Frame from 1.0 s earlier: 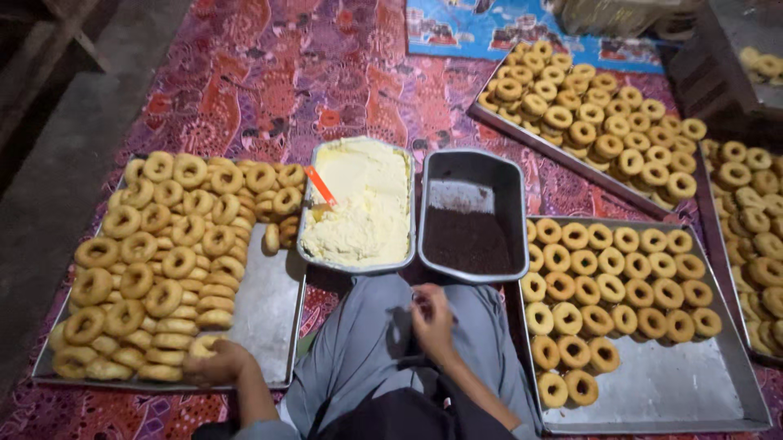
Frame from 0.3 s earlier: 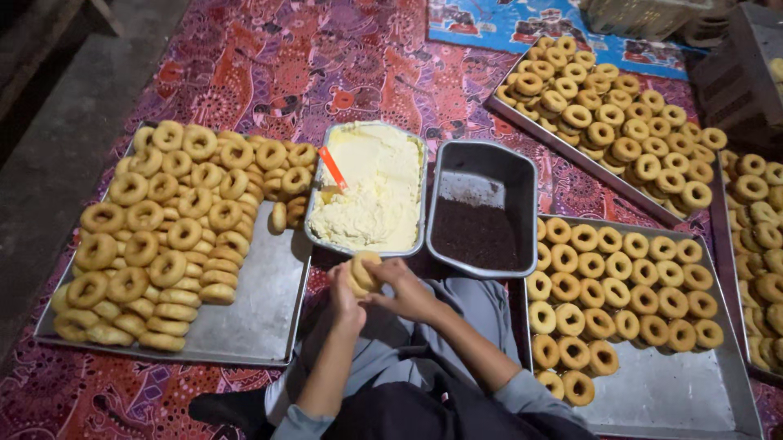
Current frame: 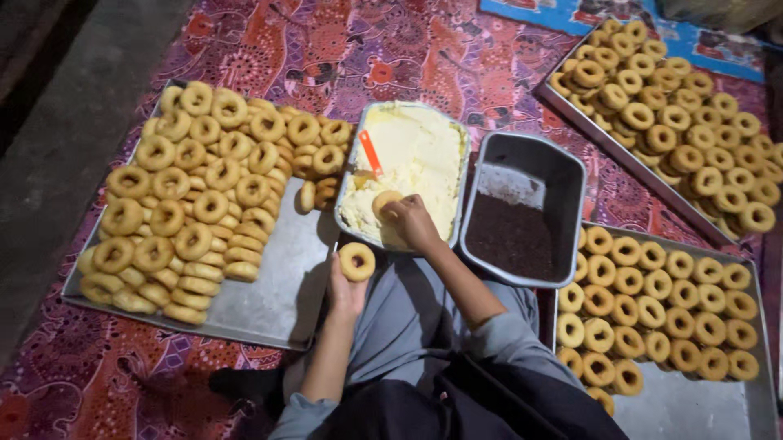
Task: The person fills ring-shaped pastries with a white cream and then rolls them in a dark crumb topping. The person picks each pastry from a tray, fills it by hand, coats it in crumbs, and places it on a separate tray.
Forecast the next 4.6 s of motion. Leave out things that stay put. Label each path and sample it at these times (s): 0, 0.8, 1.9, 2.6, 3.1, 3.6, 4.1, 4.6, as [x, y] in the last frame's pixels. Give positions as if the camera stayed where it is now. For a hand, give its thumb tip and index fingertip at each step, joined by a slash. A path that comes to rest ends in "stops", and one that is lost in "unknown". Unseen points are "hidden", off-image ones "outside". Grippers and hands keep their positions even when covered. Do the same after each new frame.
golden ring pastry: [387, 204] [386, 225] [536, 224] [670, 368] [617, 414] [624, 412] stops
golden ring pastry: [356, 260] [362, 258] [493, 225] hidden hidden hidden hidden hidden
golden ring pastry: [241, 271] [241, 271] [241, 271] [241, 271] [241, 271] [312, 282] [378, 237] [388, 214]
golden ring pastry: [242, 257] [242, 257] [242, 257] [242, 257] [242, 257] [299, 269] [355, 281] [357, 255]
left hand: [330, 257]/[352, 249] [337, 252]/[356, 241] [481, 220]/[491, 221] [460, 244]/[451, 218] [283, 265]/[246, 269] [314, 284]/[294, 288] [335, 268]/[348, 267] [333, 253]/[352, 242]
right hand: [389, 229]/[380, 218] [384, 243]/[388, 230] [539, 239]/[545, 226] [670, 371]/[677, 371] [617, 411]/[616, 405] [438, 295]/[436, 281] [376, 260]/[374, 241] [378, 239]/[377, 226]

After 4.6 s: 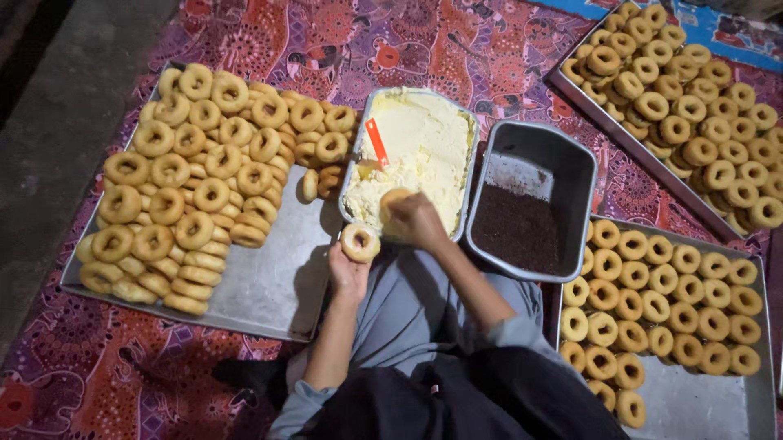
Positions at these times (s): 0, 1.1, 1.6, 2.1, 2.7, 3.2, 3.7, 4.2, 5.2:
golden ring pastry: [395, 204] [540, 228] [535, 215] [697, 370] [671, 370] [652, 371] stops
golden ring pastry: [360, 242] [519, 202] [526, 217] hidden hidden hidden hidden hidden hidden
golden ring pastry: [329, 182] [329, 182] [329, 182] hidden hidden [355, 256] [366, 259] [359, 215] [461, 294]
golden ring pastry: [310, 185] [310, 185] [310, 185] [310, 185] [333, 237] [352, 280] [348, 270] [348, 244] hidden
left hand: [334, 239]/[354, 228] [512, 210]/[506, 202] [505, 207]/[520, 207] [432, 246]/[425, 232] [322, 197]/[312, 174] [345, 262]/[331, 258] [329, 258]/[340, 251] [326, 236]/[345, 225] [468, 294]/[474, 286]
right hand: [382, 228]/[382, 214] [545, 234]/[542, 225] [554, 218]/[574, 207] [688, 366]/[700, 365] [664, 345]/[699, 356] [399, 289]/[388, 273] [374, 274]/[377, 259] [366, 232]/[365, 217] outside

